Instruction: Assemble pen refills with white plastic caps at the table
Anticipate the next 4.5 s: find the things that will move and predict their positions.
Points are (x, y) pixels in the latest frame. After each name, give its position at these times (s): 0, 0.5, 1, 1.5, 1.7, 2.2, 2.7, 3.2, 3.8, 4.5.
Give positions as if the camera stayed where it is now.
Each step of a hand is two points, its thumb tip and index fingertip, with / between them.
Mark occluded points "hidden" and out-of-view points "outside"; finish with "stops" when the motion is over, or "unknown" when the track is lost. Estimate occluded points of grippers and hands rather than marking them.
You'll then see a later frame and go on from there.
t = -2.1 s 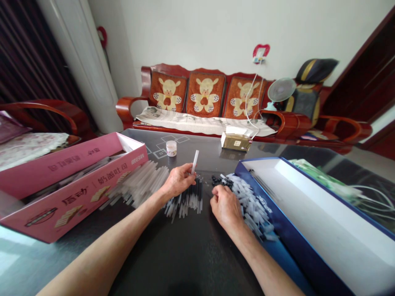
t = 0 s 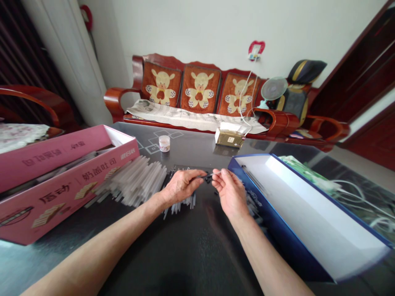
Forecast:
translucent pen barrel: (194, 177) (195, 174) (194, 177) (194, 180) (195, 181) (196, 183) (198, 185) (198, 186) (199, 185) (190, 167)
small black end plug: hidden (217, 189) (206, 178) (203, 180) (202, 181) (202, 183) hidden hidden hidden (208, 180)
left hand: (202, 180)/(207, 175) (199, 179)/(207, 170) (199, 179)/(201, 176) (200, 184)/(202, 183) (199, 184)/(201, 183) (199, 184)/(199, 186) (200, 187)/(201, 189) (200, 187)/(200, 191) (199, 187)/(199, 189) (200, 170)/(194, 184)
right hand: (222, 170)/(221, 171) (217, 190)/(216, 190) (209, 178)/(208, 176) (206, 181)/(206, 177) (205, 182)/(204, 178) (204, 182)/(202, 182) (207, 179)/(203, 190) (205, 181)/(203, 191) (206, 180)/(203, 190) (212, 180)/(206, 183)

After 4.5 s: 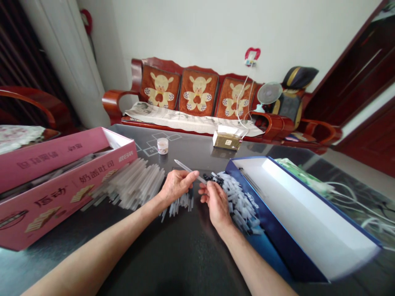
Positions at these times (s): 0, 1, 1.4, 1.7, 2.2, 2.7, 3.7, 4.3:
translucent pen barrel: (188, 169) (191, 175) (193, 178) (193, 179) (193, 181) (196, 185) (198, 184) (208, 162)
small black end plug: (206, 183) hidden hidden hidden hidden hidden hidden (197, 149)
white plastic pen cap: hidden hidden (213, 192) (203, 184) (205, 182) (203, 183) (204, 185) (219, 176)
left hand: (198, 172)/(192, 187) (196, 175)/(198, 178) (196, 179)/(198, 181) (196, 180)/(200, 175) (196, 184)/(201, 180) (195, 186)/(200, 188) (196, 186)/(196, 186) (189, 179)/(198, 163)
right hand: (210, 182)/(204, 185) (221, 195)/(223, 201) (215, 193)/(216, 196) (205, 185)/(203, 183) (210, 183)/(209, 179) (207, 184)/(205, 179) (203, 188)/(203, 184) (221, 178)/(217, 175)

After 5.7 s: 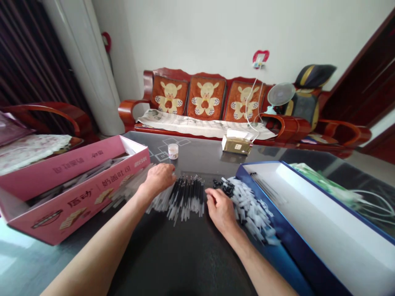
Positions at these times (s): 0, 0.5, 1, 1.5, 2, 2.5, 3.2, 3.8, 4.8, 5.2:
translucent pen barrel: hidden hidden hidden hidden (188, 168) (192, 167) (196, 176) (199, 179) (204, 181) (203, 179)
black ink refill: hidden hidden hidden hidden (209, 189) (213, 187) (217, 176) (217, 178) (217, 179) hidden
left hand: (173, 176)/(173, 172) (173, 181)/(172, 178) (173, 182)/(172, 179) (174, 177)/(179, 173) (188, 170)/(187, 167) (190, 175)/(193, 173) (197, 180)/(202, 172) (200, 182)/(206, 175) (208, 187)/(215, 179) (204, 184)/(212, 178)
right hand: (211, 194)/(205, 191) (205, 199)/(201, 195) (207, 199)/(203, 198) (211, 197)/(206, 196) (214, 198)/(209, 197) (218, 195)/(213, 193) (231, 176)/(227, 175) (232, 178)/(228, 178) (227, 178)/(228, 178) (224, 189)/(215, 181)

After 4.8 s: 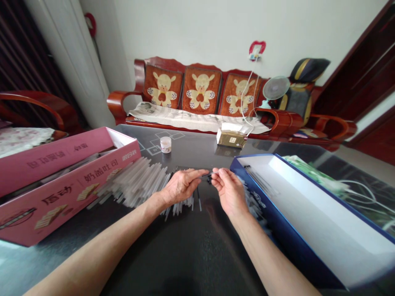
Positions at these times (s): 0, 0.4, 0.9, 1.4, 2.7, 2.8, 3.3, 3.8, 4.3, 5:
translucent pen barrel: (197, 174) (195, 173) (193, 172) (193, 173) (196, 180) (197, 180) (197, 182) (197, 182) (199, 184) (199, 185)
left hand: (200, 181)/(208, 172) (197, 178)/(205, 171) (195, 177)/(204, 170) (193, 176)/(199, 169) (199, 182)/(205, 179) (199, 182)/(204, 179) (199, 185)/(203, 184) (200, 184)/(200, 186) (200, 186)/(201, 186) (200, 187)/(202, 187)
right hand: (220, 171)/(221, 171) (217, 183)/(208, 175) (221, 189)/(212, 186) (219, 186)/(209, 180) (209, 181)/(205, 177) (208, 181)/(206, 176) (207, 183)/(203, 179) (205, 184)/(203, 181) (207, 183)/(204, 185) (208, 183)/(206, 190)

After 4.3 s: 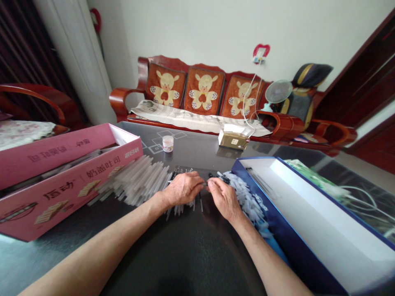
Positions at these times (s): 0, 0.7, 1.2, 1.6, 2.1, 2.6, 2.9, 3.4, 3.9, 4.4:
translucent pen barrel: (201, 184) (202, 186) (201, 186) (201, 178) (190, 167) (195, 170) (196, 173) (200, 178) (201, 179) (201, 182)
white plastic pen cap: hidden hidden hidden hidden hidden hidden (227, 195) (218, 174) (214, 176) (210, 180)
left hand: (202, 186)/(204, 186) (203, 187)/(204, 187) (203, 188)/(204, 188) (204, 181)/(204, 175) (193, 163)/(196, 163) (200, 171)/(202, 175) (201, 174)/(204, 176) (204, 180)/(208, 181) (204, 184)/(211, 178) (204, 184)/(206, 188)
right hand: (210, 183)/(207, 185) (211, 183)/(208, 191) (211, 183)/(210, 194) (214, 179)/(211, 186) (203, 182)/(194, 189) (234, 190)/(230, 192) (232, 196)/(230, 196) (219, 175)/(219, 169) (218, 176)/(220, 174) (213, 179)/(214, 174)

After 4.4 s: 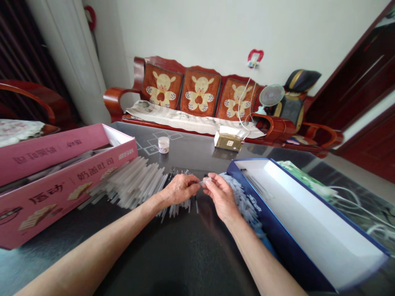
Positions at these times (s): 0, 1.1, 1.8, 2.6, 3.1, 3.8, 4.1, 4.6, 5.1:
translucent pen barrel: (197, 183) (197, 183) (217, 161) hidden hidden hidden hidden hidden hidden
white plastic pen cap: (205, 182) (205, 185) (235, 169) hidden hidden hidden hidden hidden hidden
translucent pen barrel: hidden hidden hidden hidden hidden hidden hidden (169, 181) (174, 156)
black ink refill: (197, 201) (197, 201) (197, 201) (197, 201) (197, 201) (199, 193) (200, 190) (201, 186) (207, 183)
left hand: (199, 186)/(201, 189) (197, 185)/(193, 188) (192, 176)/(201, 163) (168, 155)/(172, 151) (161, 171)/(162, 170) (161, 181)/(165, 177) (160, 181)/(164, 179) (165, 167)/(172, 168) (179, 163)/(178, 166)
right hand: (208, 180)/(210, 176) (206, 182)/(207, 183) (238, 172)/(235, 170) unknown

